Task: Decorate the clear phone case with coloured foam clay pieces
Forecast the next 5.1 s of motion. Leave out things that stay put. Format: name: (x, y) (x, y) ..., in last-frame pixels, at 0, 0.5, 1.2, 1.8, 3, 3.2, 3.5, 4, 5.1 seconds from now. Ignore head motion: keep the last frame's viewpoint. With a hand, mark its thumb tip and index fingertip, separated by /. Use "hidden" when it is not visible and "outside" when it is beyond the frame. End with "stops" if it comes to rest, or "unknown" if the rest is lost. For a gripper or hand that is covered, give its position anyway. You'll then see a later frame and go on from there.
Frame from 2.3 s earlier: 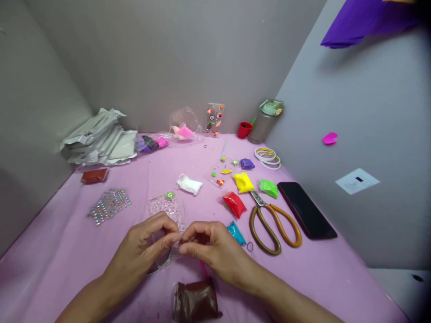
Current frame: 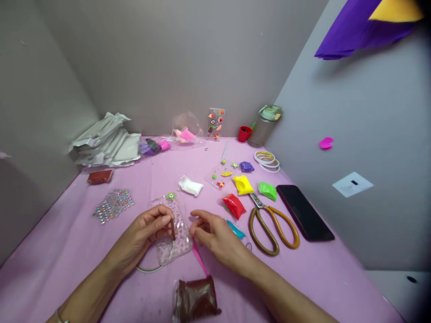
small brown clay strip: (172, 230) (171, 235) (181, 244) (177, 250) (178, 232) (178, 232) (178, 233) (180, 237) (185, 239)
clear textured phone case with green flower: (170, 229) (168, 244) (167, 232) (166, 233) (171, 226) (172, 226) (172, 227) (174, 225) (181, 228)
left hand: (175, 214)/(174, 221) (169, 224)/(172, 230) (179, 232)/(185, 240) (177, 238)/(176, 248) (180, 236)/(183, 217) (181, 236)/(184, 213) (182, 235)/(180, 213) (185, 238)/(186, 230) (188, 245)/(192, 227)
right hand: (192, 230)/(185, 219) (184, 246)/(181, 233) (187, 244)/(187, 230) (185, 244)/(187, 231) (181, 244)/(182, 229) (182, 244)/(182, 229) (184, 245)/(184, 231) (187, 247)/(185, 229) (184, 238)/(190, 227)

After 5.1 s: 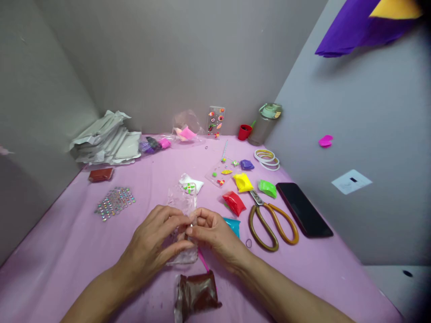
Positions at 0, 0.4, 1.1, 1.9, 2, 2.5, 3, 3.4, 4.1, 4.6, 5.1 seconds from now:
small brown clay strip: (187, 235) (194, 223) (192, 226) (193, 226) (193, 226) (194, 228) (194, 228) (195, 226) (192, 224) stops
clear textured phone case with green flower: (182, 223) (190, 207) (188, 208) (189, 209) (190, 210) (189, 212) (190, 212) (189, 213) (188, 210) (187, 208) (180, 210)
left hand: (189, 241)/(193, 223) (183, 220)/(169, 191) (193, 231)/(172, 194) (194, 230)/(178, 198) (194, 230)/(179, 199) (195, 232)/(181, 201) (196, 233)/(182, 201) (196, 232)/(183, 202) (196, 230)/(182, 201) (187, 222)/(188, 215) (192, 234)/(192, 217)
right hand: (186, 233)/(191, 223) (194, 220)/(202, 214) (188, 228)/(194, 213) (191, 222)/(194, 216) (191, 221)/(194, 216) (194, 217)/(197, 219) (195, 214)/(197, 219) (197, 212)/(196, 220) (188, 231)/(195, 216) (199, 214)/(191, 210) (197, 222)/(186, 213)

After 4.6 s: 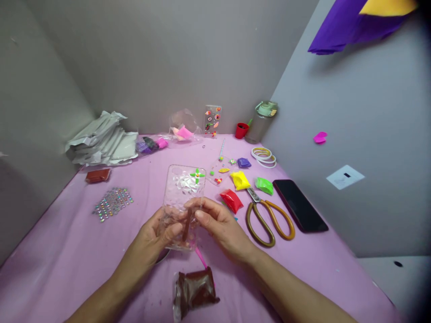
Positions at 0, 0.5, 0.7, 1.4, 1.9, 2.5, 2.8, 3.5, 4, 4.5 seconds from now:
small brown clay strip: (187, 226) (188, 224) (187, 226) (190, 224) (186, 225) (183, 229) (182, 230) (180, 233) (179, 236) (178, 237)
clear textured phone case with green flower: (183, 206) (177, 209) (179, 208) (182, 206) (179, 210) (177, 213) (176, 214) (175, 216) (173, 220) (172, 221)
left hand: (184, 220)/(185, 213) (189, 232)/(189, 215) (190, 230)/(188, 215) (191, 230)/(190, 218) (190, 227)/(184, 208) (188, 225)/(181, 207) (187, 223)/(180, 206) (184, 222)/(174, 205) (181, 220)/(170, 202) (180, 218)/(170, 201)
right hand: (195, 212)/(187, 208) (193, 220)/(182, 211) (194, 218)/(184, 208) (197, 212)/(188, 201) (193, 215)/(182, 205) (189, 219)/(180, 215) (188, 220)/(179, 213) (186, 222)/(178, 213) (184, 225)/(174, 216) (184, 226)/(173, 218)

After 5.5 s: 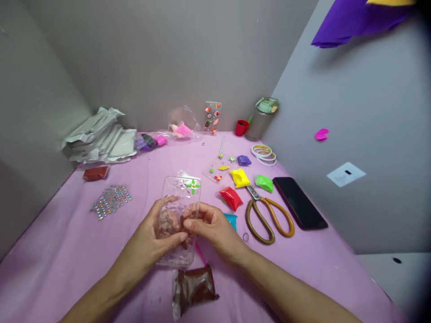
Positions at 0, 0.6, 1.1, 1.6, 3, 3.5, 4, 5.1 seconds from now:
small brown clay strip: (183, 231) (185, 235) (196, 232) hidden hidden (155, 226) (171, 203) (182, 213)
clear textured phone case with green flower: (178, 221) (182, 224) (179, 215) (169, 219) hidden (169, 215) stops
left hand: (189, 228)/(178, 200) (183, 220)/(175, 194) (180, 213)/(165, 188) (174, 211)/(165, 190) (119, 233)/(130, 193) (136, 198)/(176, 191) (168, 193)/(183, 189) (182, 215)/(182, 212)
right hand: (183, 224)/(185, 219) (184, 221)/(186, 207) (184, 218)/(197, 213) (197, 201)/(196, 197) (70, 307)/(107, 202) (170, 223)/(171, 219) (179, 212)/(181, 214) (182, 210)/(187, 209)

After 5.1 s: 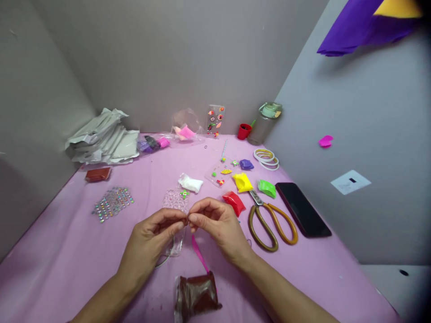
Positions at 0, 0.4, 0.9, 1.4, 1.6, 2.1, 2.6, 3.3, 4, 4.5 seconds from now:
small brown clay strip: (187, 219) (182, 216) (181, 219) (182, 219) (184, 218) (181, 228) (185, 219) (188, 221) stops
left hand: (185, 221)/(186, 218) (183, 218)/(182, 215) (184, 222)/(179, 220) (182, 218)/(180, 219) (181, 219)/(181, 215) (179, 218)/(172, 240) (185, 219)/(182, 220) (187, 224)/(187, 221) stops
right hand: (187, 217)/(191, 216) (182, 221)/(188, 220) (177, 235)/(179, 212) (183, 227)/(180, 223) (185, 223)/(182, 218) (184, 222)/(187, 236) (186, 223)/(186, 218) (190, 216)/(187, 221) (187, 221)/(185, 223) (189, 218)/(186, 216)

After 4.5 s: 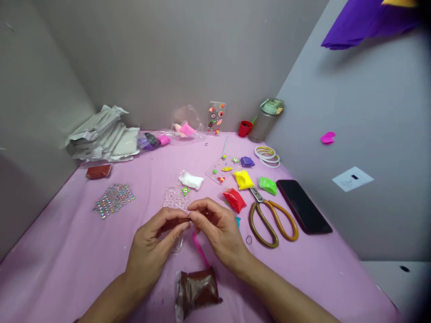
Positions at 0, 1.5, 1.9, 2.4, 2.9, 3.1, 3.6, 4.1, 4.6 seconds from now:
left hand: (187, 223)/(189, 219) (185, 221)/(187, 227) (181, 217)/(179, 238) (185, 219)/(186, 216) (184, 218)/(184, 224) (183, 217)/(184, 227) (184, 217)/(184, 227) (185, 219)/(184, 216) (185, 220)/(184, 217)
right hand: (190, 214)/(187, 212) (186, 220)/(189, 220) (183, 227)/(182, 219) (187, 221)/(187, 215) (185, 223)/(183, 217) (186, 222)/(183, 221) (186, 221)/(185, 210) (190, 217)/(187, 209) (189, 217)/(189, 212)

